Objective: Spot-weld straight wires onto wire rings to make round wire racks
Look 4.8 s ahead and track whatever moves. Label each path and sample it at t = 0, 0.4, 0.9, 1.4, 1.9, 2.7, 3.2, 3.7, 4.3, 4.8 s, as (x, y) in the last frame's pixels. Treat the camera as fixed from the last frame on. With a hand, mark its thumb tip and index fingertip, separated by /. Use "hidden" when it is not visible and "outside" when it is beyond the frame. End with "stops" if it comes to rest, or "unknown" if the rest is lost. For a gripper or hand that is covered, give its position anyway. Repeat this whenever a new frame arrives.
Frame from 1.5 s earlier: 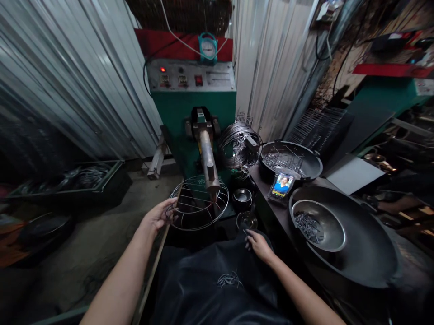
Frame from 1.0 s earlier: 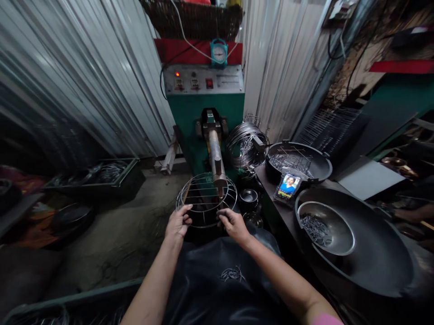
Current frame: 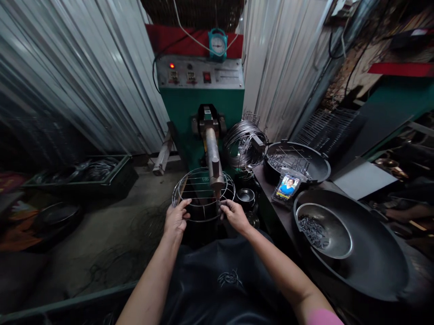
round wire rack: (203, 195) (204, 195) (203, 193) (200, 195) (198, 196) (198, 202) (199, 201) (200, 202) (202, 199) (202, 196)
left hand: (192, 200)/(183, 203) (190, 201)/(181, 205) (186, 195)/(177, 195) (184, 195)/(177, 195) (182, 195)/(178, 200) (183, 207)/(176, 213) (183, 207)/(177, 212) (184, 207)/(178, 212) (187, 204)/(180, 206) (189, 200)/(181, 203)
right hand: (221, 207)/(219, 208) (229, 225)/(227, 222) (228, 275)/(227, 276) (220, 301)/(225, 304) (242, 272)/(239, 271) (243, 281)/(240, 282) (249, 268)/(243, 268) (234, 219)/(227, 217) (220, 213)/(216, 214) (219, 207)/(216, 208)

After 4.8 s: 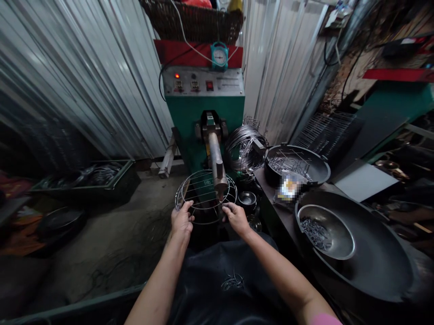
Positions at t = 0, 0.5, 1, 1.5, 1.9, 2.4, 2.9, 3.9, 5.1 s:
left hand: (193, 201)/(186, 204) (193, 201)/(187, 206) (181, 200)/(181, 208) (186, 202)/(182, 205) (186, 210)/(179, 214) (190, 210)/(181, 212) (193, 207)/(183, 203) (195, 202)/(186, 203) (187, 206)/(186, 216)
right hand: (222, 207)/(220, 208) (222, 205)/(219, 206) (241, 259)/(238, 257) (238, 287)/(233, 289) (255, 279)/(250, 282) (237, 223)/(233, 223) (224, 215)/(223, 216) (223, 207)/(222, 207) (232, 285)/(232, 293)

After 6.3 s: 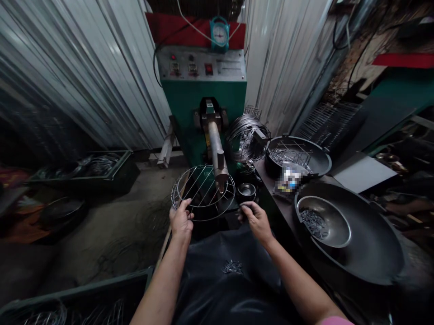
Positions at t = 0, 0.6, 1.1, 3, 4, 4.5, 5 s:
round wire rack: (203, 192) (205, 192) (206, 189) hidden (205, 202) (203, 202) (201, 200)
right hand: (243, 207)/(239, 208) (225, 207)/(221, 207) (225, 204)/(222, 204) (233, 273)/(233, 274) (258, 264)/(250, 264) (248, 264)/(247, 269) (254, 242)/(251, 241)

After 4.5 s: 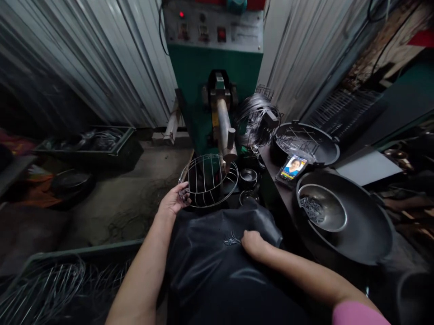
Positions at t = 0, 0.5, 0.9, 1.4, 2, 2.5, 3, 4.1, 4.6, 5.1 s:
round wire rack: (208, 181) (207, 179) (207, 175) (209, 171) (209, 172) (208, 171) (208, 172) (199, 170) (203, 167) (206, 170)
left hand: (187, 184)/(185, 187) (187, 181)/(181, 185) (190, 177)/(180, 182) (192, 174)/(183, 180) (193, 176)/(183, 180) (192, 174)/(182, 179) (192, 173)/(184, 177) (176, 163)/(172, 167) (191, 169)/(178, 164) (188, 174)/(180, 174)
right hand: (247, 239)/(246, 243) (255, 221)/(251, 220) (230, 188)/(226, 187) (237, 179)/(233, 178) (231, 184)/(227, 184) (230, 181)/(227, 181) (231, 179)/(228, 180) unknown

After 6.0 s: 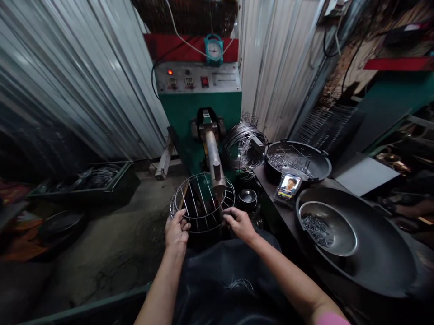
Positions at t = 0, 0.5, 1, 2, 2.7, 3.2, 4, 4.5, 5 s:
round wire rack: (202, 202) (202, 202) (202, 200) (206, 203) (212, 211) (217, 216) (220, 218) (224, 219) (220, 221)
right hand: (224, 215)/(222, 215) (224, 217)/(221, 216) (224, 212)/(221, 212) (247, 219)/(244, 213) (260, 238)/(255, 236) (255, 227)/(252, 226) (232, 216)/(232, 217) (229, 206)/(229, 209) (233, 218)/(235, 220)

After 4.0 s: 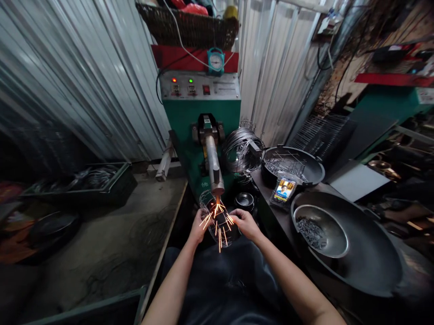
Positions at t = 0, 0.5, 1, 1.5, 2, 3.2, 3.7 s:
left hand: (213, 220)/(208, 212) (215, 218)/(209, 214) (214, 216)/(209, 215) (213, 216)/(210, 216) (212, 213)/(213, 216) (221, 225)/(216, 216) (220, 225)/(213, 215)
right hand: (229, 216)/(229, 218) (226, 206)/(226, 209) (230, 218)/(231, 220) (227, 212)/(227, 214) (226, 211)/(227, 214) (229, 218)/(229, 220) (228, 216)/(228, 217)

